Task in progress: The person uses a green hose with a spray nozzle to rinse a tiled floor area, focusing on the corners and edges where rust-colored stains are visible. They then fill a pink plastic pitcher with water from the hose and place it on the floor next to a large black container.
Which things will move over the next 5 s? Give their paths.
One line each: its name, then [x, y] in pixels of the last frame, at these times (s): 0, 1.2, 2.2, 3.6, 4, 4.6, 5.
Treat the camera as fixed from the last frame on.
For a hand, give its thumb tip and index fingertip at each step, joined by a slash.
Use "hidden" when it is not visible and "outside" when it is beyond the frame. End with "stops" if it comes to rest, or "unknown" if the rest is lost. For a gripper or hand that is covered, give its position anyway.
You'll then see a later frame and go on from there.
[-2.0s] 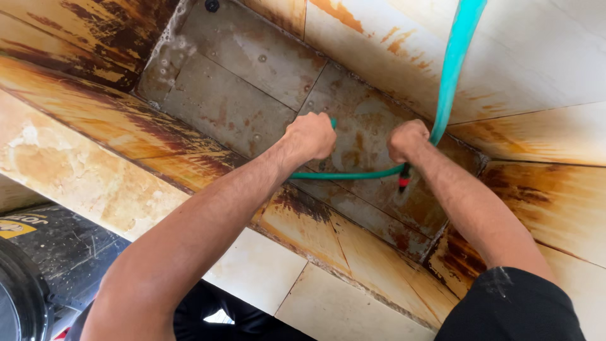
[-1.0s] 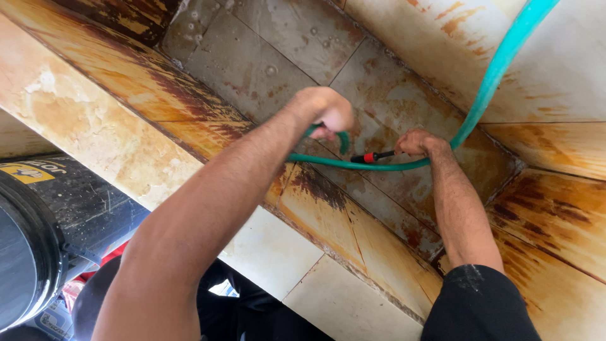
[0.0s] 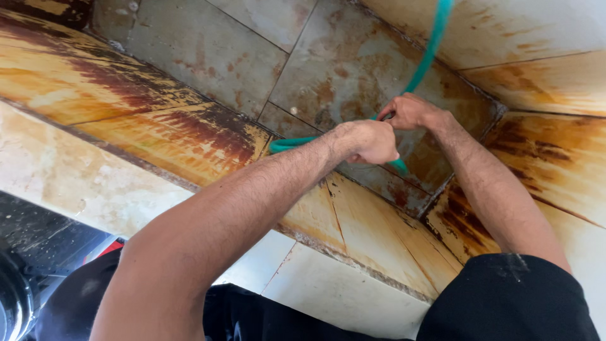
green hose: [421, 71] [341, 105] [336, 99] [326, 85] [300, 82] [295, 82] [315, 57]
left hand: [385, 157]/[363, 163] [378, 166]/[376, 155] [356, 149]/[355, 135] [365, 119]/[364, 108] [353, 121]/[352, 105] [342, 116]/[341, 102] [331, 125]/[326, 106]
right hand: [385, 128]/[378, 120] [373, 150]/[379, 147] [367, 146]/[373, 142] [376, 117]/[380, 113] [356, 117]/[359, 108] [324, 126]/[324, 102] [315, 116]/[315, 94]

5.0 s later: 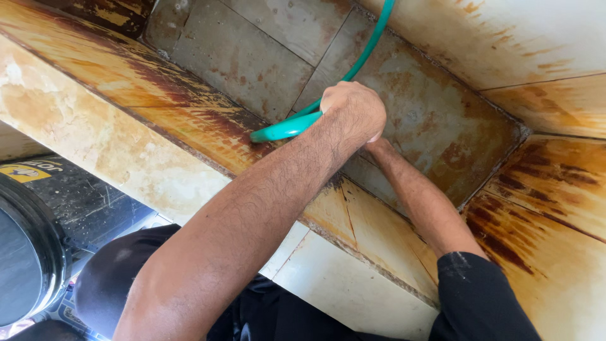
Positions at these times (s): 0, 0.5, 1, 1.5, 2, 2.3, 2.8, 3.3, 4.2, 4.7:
green hose: [349, 75] [351, 72] [357, 73] [363, 72] [372, 64] [381, 57] [323, 132] [361, 136] [448, 141] [427, 128]
small black brush with red collar: hidden hidden hidden hidden hidden hidden hidden [274, 115] [403, 155] [400, 98]
left hand: [362, 139]/[357, 120] [355, 130]/[353, 120] [355, 134]/[349, 120] [345, 129]/[342, 113] [337, 109]/[334, 102] [353, 85]/[330, 103] [384, 51]/[396, 32] [368, 19]/[380, 1] [342, 168]/[349, 138] [356, 171]/[370, 146]
right hand: [341, 131]/[342, 110] [331, 131]/[332, 112] [330, 130]/[329, 112] [327, 127]/[327, 110] [330, 116]/[326, 110] [350, 113]/[357, 113] [305, 142]/[305, 145] [310, 142]/[305, 147] [419, 164]/[422, 182] [402, 122]/[409, 113]

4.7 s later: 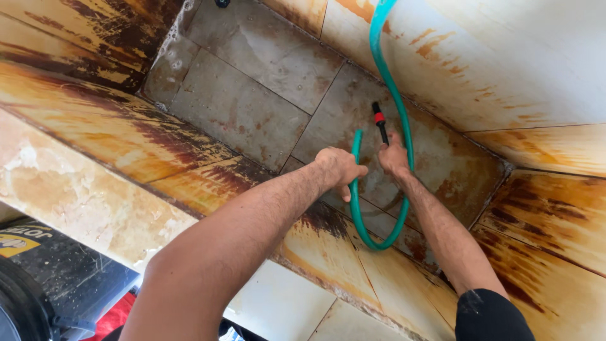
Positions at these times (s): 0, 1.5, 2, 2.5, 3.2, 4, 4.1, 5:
green hose: [409, 156] [403, 120] [378, 113] [376, 97] [351, 78] [371, 67] [371, 64] [366, 66]
small black brush with red collar: [381, 124] [338, 142] hidden hidden [289, 148] hidden hidden [195, 94]
left hand: [345, 201]/[357, 175] [312, 180]/[308, 157] [302, 180]/[291, 150] [285, 166]/[277, 135] [288, 154]/[271, 138] [271, 143]/[259, 133] [270, 138]/[262, 140] [232, 124]/[227, 121]
right hand: [385, 146]/[391, 137] [347, 142]/[337, 139] [323, 144]/[318, 138] [298, 127]/[301, 119] [289, 120]/[288, 110] [297, 113]/[301, 109] [282, 121]/[283, 119] [217, 109]/[210, 89]

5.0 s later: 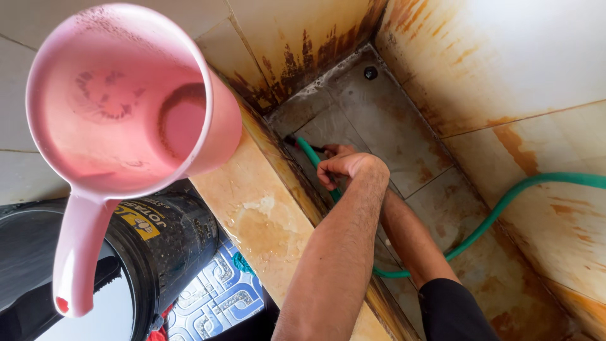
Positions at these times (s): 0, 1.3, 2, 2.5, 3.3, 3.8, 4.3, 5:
green hose: [490, 219] [490, 222] [471, 240] [450, 234] [445, 249] [440, 255] [435, 260] [436, 261]
small black brush with red collar: [312, 148] [357, 139] [353, 178] [378, 202] [411, 230] [384, 226] [413, 239] [398, 222]
left hand: [332, 189]/[326, 183] [353, 196]/[344, 180] [353, 217]/[340, 201] [340, 229]/[330, 222] [353, 272]/[350, 262] [350, 267]/[349, 260] [357, 262]/[355, 257] [358, 260]/[358, 253]
right hand: [328, 172]/[325, 147] [358, 167]/[361, 159] [369, 213]/[376, 210] [386, 222]/[389, 211] [409, 254]/[417, 245] [388, 252]/[394, 242] [395, 256]/[406, 251] [396, 244]/[402, 230]

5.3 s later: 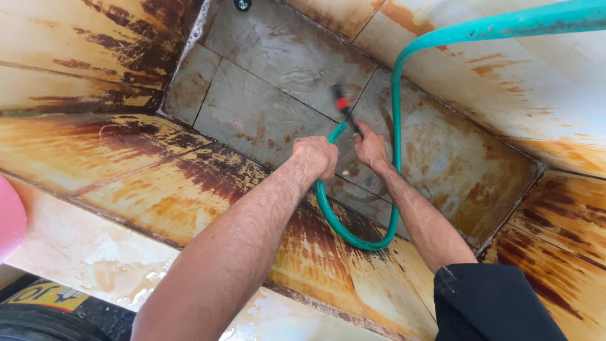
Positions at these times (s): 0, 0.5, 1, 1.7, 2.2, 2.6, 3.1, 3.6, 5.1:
green hose: [397, 133] [397, 128] [396, 121] [399, 119] [399, 118] [401, 112] [398, 104] [404, 105] [399, 94]
small black brush with red collar: [346, 110] [384, 93] [372, 91] [363, 108] [311, 113] [348, 80] [326, 81] [343, 57] [250, 122]
left hand: [321, 172]/[321, 165] [321, 172]/[322, 165] [322, 174]/[322, 167] [322, 174]/[314, 167] [320, 169]/[306, 159] [314, 167]/[302, 151] [303, 169]/[290, 147] [299, 170]/[286, 149] [284, 174]/[267, 156]
right hand: [359, 134]/[359, 119] [374, 120]/[382, 110] [361, 115]/[369, 105] [355, 137]/[362, 125] [332, 139]/[335, 121] [349, 111]/[353, 98] [340, 107]/[341, 95] [341, 89]/[345, 78] [273, 140]/[273, 137]

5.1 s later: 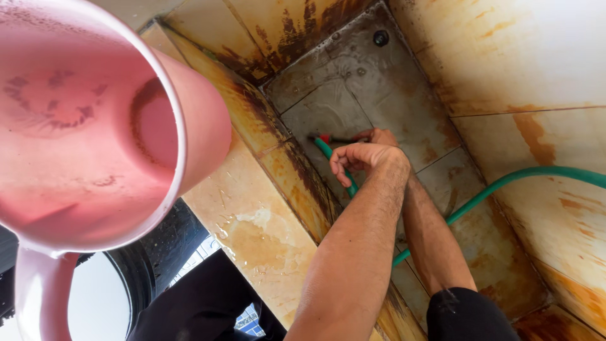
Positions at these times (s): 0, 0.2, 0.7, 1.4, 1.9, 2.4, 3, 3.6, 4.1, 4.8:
green hose: [483, 195] [478, 193] [483, 194] [484, 192] [491, 196] [480, 206] [456, 208] [451, 207] [451, 204] [438, 204]
small black brush with red collar: [333, 140] [325, 136] [312, 132] [296, 113] [284, 104] [308, 97] [283, 93] [266, 91] [274, 88] [284, 83]
left hand: [339, 200]/[330, 176] [339, 199]/[329, 175] [339, 199]/[328, 175] [320, 183]/[305, 161] [300, 165]/[287, 146] [308, 167]/[299, 154] [260, 140]/[255, 137] [244, 140]/[248, 134] [248, 140]/[253, 133] [254, 135]/[254, 126]
right hand: [344, 167]/[344, 163] [337, 166]/[335, 158] [334, 158]/[337, 148] [321, 157]/[324, 154] [312, 152]/[317, 153] [297, 151]/[300, 155] [280, 139]/[285, 137] [276, 136]/[282, 133] [274, 127]/[279, 128] [292, 112]/[298, 108]

